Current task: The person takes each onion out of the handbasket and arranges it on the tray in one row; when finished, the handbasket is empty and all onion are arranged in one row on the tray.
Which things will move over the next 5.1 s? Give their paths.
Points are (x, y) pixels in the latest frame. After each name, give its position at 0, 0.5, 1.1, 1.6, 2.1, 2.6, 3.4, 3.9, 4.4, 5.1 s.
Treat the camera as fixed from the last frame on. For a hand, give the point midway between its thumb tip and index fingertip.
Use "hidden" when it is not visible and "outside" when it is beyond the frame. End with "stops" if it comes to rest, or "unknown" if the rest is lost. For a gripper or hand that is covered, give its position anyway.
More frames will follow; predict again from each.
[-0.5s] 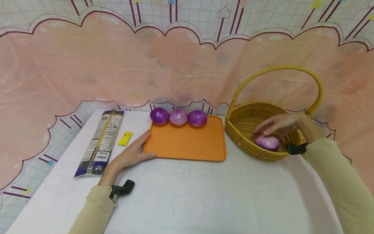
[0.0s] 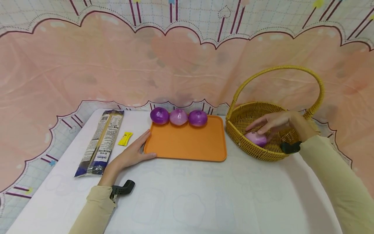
purple onion with a pale top: (257, 138) (253, 136) (253, 129) (255, 125) (245, 126) (240, 125) (224, 125) (215, 126) (211, 120) (211, 111)
right hand: (247, 132) (240, 134) (241, 128) (243, 121) (234, 121) (229, 118) (212, 120) (204, 121) (202, 114) (206, 105)

